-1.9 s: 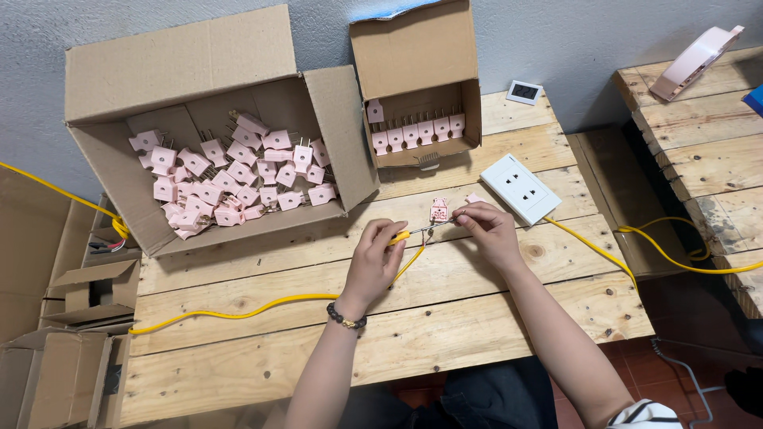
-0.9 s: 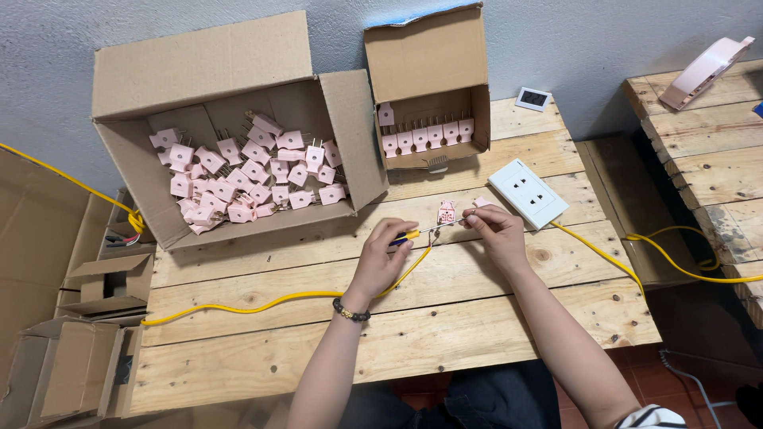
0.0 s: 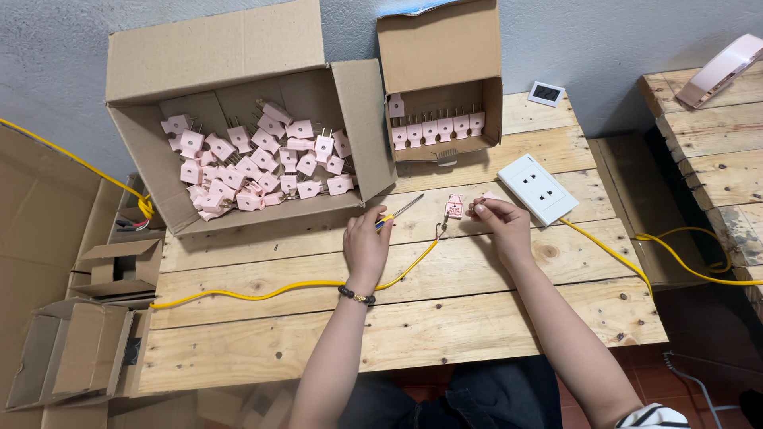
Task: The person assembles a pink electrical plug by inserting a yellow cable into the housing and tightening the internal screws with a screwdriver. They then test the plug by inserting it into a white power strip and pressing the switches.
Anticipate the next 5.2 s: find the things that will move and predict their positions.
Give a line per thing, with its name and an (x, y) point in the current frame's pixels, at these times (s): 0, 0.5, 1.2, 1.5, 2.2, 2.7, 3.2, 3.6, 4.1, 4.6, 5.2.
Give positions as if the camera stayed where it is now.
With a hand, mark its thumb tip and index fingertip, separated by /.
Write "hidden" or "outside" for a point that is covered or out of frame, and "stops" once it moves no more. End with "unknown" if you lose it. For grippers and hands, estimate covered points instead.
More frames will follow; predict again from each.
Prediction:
metal plug pin: (471, 211) (472, 213) (470, 215) (467, 216) (460, 221) (458, 222) stops
metal plug pin: (445, 223) (445, 223) (453, 228) (462, 242) (464, 243) (463, 246) (463, 249) (463, 247) (462, 251) stops
left hand: (390, 223)/(385, 210) (435, 252)/(435, 230) (433, 243)/(442, 232) (438, 248)/(449, 241) (439, 247)/(451, 242) (440, 248)/(452, 244) (438, 245)/(451, 243) (438, 243)/(449, 242) (442, 248)/(452, 245) stops
right hand: (477, 206)/(476, 200) (478, 203)/(476, 200) (480, 205)/(478, 199) (471, 211)/(468, 206) (463, 217)/(462, 209) (462, 218)/(459, 212) (461, 217)/(457, 211) (459, 223)/(453, 218) stops

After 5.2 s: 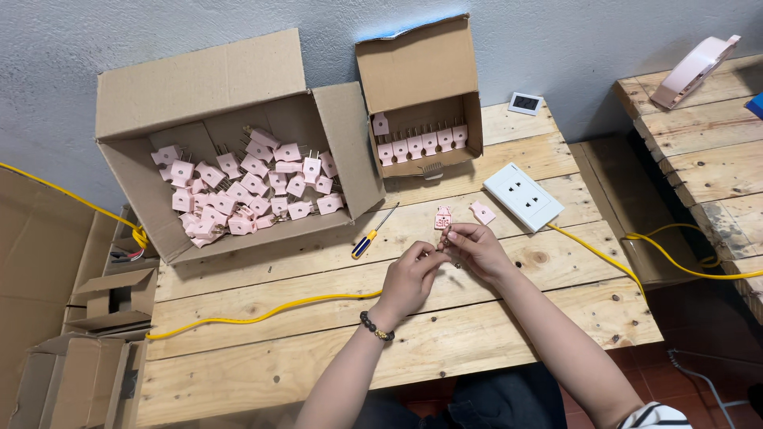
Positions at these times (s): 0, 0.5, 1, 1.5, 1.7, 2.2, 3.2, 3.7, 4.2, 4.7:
yellow and blue screwdriver: (372, 234) (373, 234) (397, 234) (399, 244) (400, 244) (400, 244) (402, 244) (402, 244) (402, 248) (384, 227)
left hand: (437, 263)/(447, 260) (362, 256)/(359, 230) (388, 234)/(380, 228) (397, 247)/(394, 241) (397, 249)/(397, 244) (396, 250)/(397, 247) (397, 239)/(396, 228) (400, 242)/(404, 229) (401, 243)/(405, 248) (382, 232)/(379, 225)
right hand: (448, 234)/(443, 231) (456, 222)/(451, 218) (459, 221)/(455, 218) (456, 223)/(452, 219) stops

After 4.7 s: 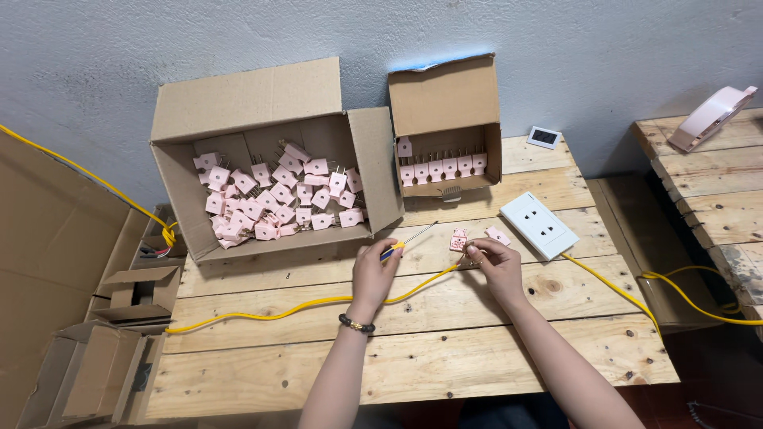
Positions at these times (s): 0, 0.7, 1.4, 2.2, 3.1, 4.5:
pink plug housing base: (458, 241) (458, 241) (458, 241) (458, 241) (449, 257) (453, 251)
metal plug pin: (466, 251) (470, 252) (438, 237) stops
left hand: (399, 249)/(395, 243) (449, 282)/(450, 272) (431, 267)/(436, 262) (432, 267)/(435, 261) (433, 266)/(436, 261) (439, 276)/(433, 276)
right hand: (467, 249)/(464, 245) (471, 250)/(468, 246) (486, 247)/(491, 231) (481, 252)/(489, 248) (450, 265)/(449, 254) (452, 257)/(445, 241)

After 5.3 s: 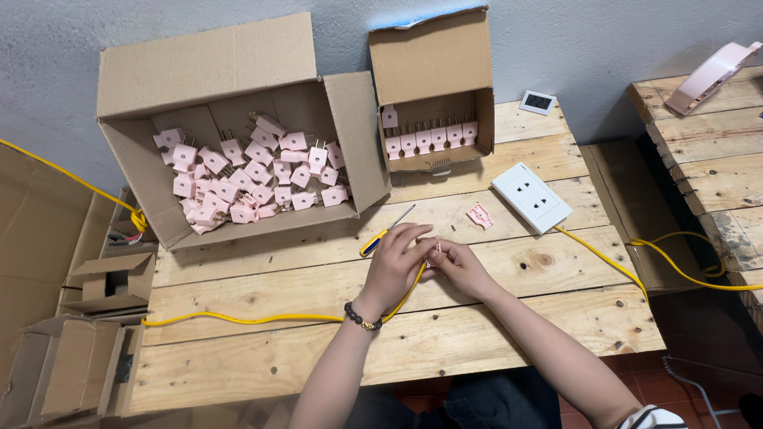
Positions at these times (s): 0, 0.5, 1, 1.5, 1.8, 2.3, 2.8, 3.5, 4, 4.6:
pink plug housing base: (434, 254) (430, 259) (433, 262) (433, 261) (439, 245) (448, 237) (446, 239) (436, 259) (430, 268) (429, 269)
metal plug pin: hidden hidden hidden hidden (425, 233) (431, 232) (436, 232) (423, 244) (412, 253) hidden
metal plug pin: hidden hidden hidden hidden (445, 232) (459, 225) (458, 225) (437, 240) (428, 250) (429, 253)
left hand: (426, 250)/(439, 240) (417, 254)/(423, 246) (422, 261)/(425, 252) (428, 256)/(430, 245) (424, 241)/(423, 254) (443, 256)/(449, 256) (426, 245)/(428, 245) (425, 259)/(434, 249) (420, 253)/(424, 257) (420, 253)/(424, 254)
right hand: (428, 250)/(418, 254) (420, 264)/(413, 267) (421, 263)/(414, 273) (423, 260)/(421, 274) (436, 238)/(430, 252) (447, 223)/(438, 231) (449, 227)/(436, 233) (433, 247)/(424, 261) (424, 259)/(425, 276) (420, 271)/(415, 275)

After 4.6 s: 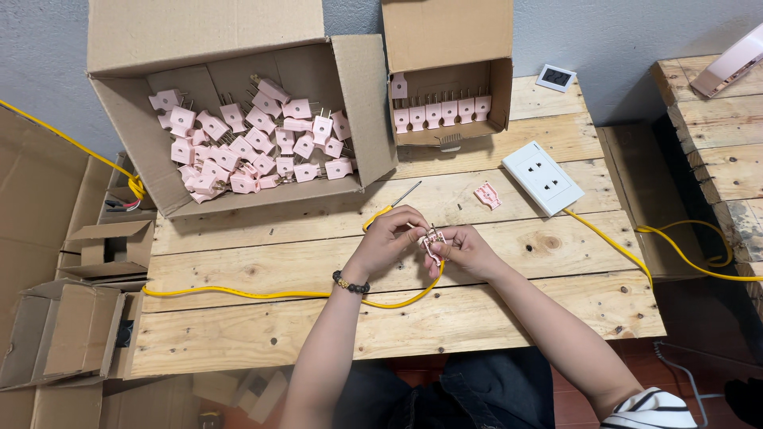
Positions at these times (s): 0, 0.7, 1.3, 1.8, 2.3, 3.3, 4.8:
yellow cable: (304, 294) (303, 295) (300, 281) (302, 280) (297, 293) (297, 280) (301, 282)
pink plug housing base: (433, 244) (433, 238) (450, 220) (456, 224) (442, 239) (445, 221) (444, 228)
pink plug housing cover: (488, 195) (488, 195) (488, 195) (488, 195) (487, 193) (425, 201) (444, 224)
metal plug pin: (433, 229) (436, 223) (462, 207) (467, 207) (462, 207) (454, 205) (448, 209)
left hand: (425, 228)/(429, 230) (432, 220)/(435, 216) (449, 234)/(454, 235) (432, 198)/(436, 202) (484, 193)/(485, 190) (429, 214)/(426, 192) (426, 229)/(426, 196)
right hand: (423, 246)/(418, 251) (422, 238)/(417, 243) (447, 215)/(438, 212) (454, 216)/(445, 215) (429, 238)/(426, 242) (441, 213)/(432, 214) (432, 235)/(429, 213)

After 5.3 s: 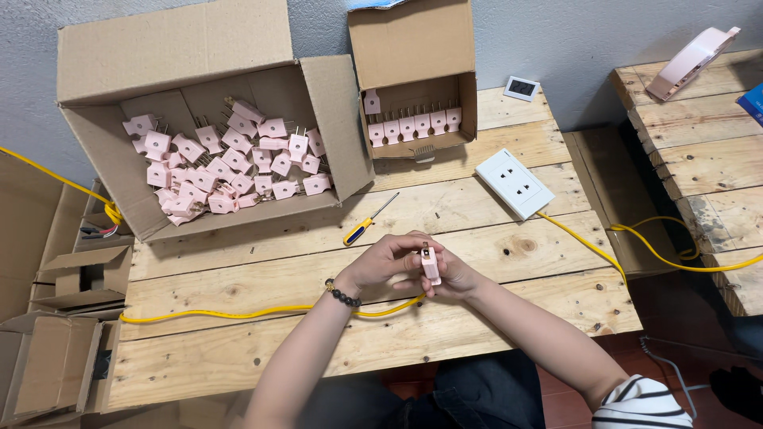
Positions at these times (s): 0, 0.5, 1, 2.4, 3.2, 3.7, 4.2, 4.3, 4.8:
yellow and blue screwdriver: (368, 222) (368, 222) (368, 222) (368, 222) (390, 205) (390, 221) (392, 218) (391, 219) (386, 222)
yellow cable: (284, 309) (282, 312) (282, 320) (284, 297) (284, 275) stops
pink plug housing base: (432, 265) (416, 233) (432, 257) (422, 222) (435, 206) stops
pink plug housing cover: (427, 263) (415, 232) (432, 255) (422, 220) (435, 205) stops
metal plug pin: (414, 218) (409, 214) (429, 240) (417, 206) (435, 189) (436, 189) (435, 189) stops
metal plug pin: (423, 218) (418, 214) (436, 241) (425, 206) (443, 191) (445, 190) (443, 191) (443, 192) (438, 194)
small screw: (436, 216) (436, 216) (436, 216) (419, 223) (435, 206) (434, 207) (433, 207) (433, 208) hidden
left hand: (425, 258)/(441, 245) (417, 227)/(415, 219) (432, 218)/(435, 213) (420, 226)/(418, 223) (386, 217)/(380, 207) (392, 232)/(388, 230) stops
right hand: (442, 262)/(415, 261) (412, 254)/(416, 226) (422, 262)/(422, 263) (411, 226)/(413, 218) (429, 214)/(430, 204) (427, 213)/(430, 208) stops

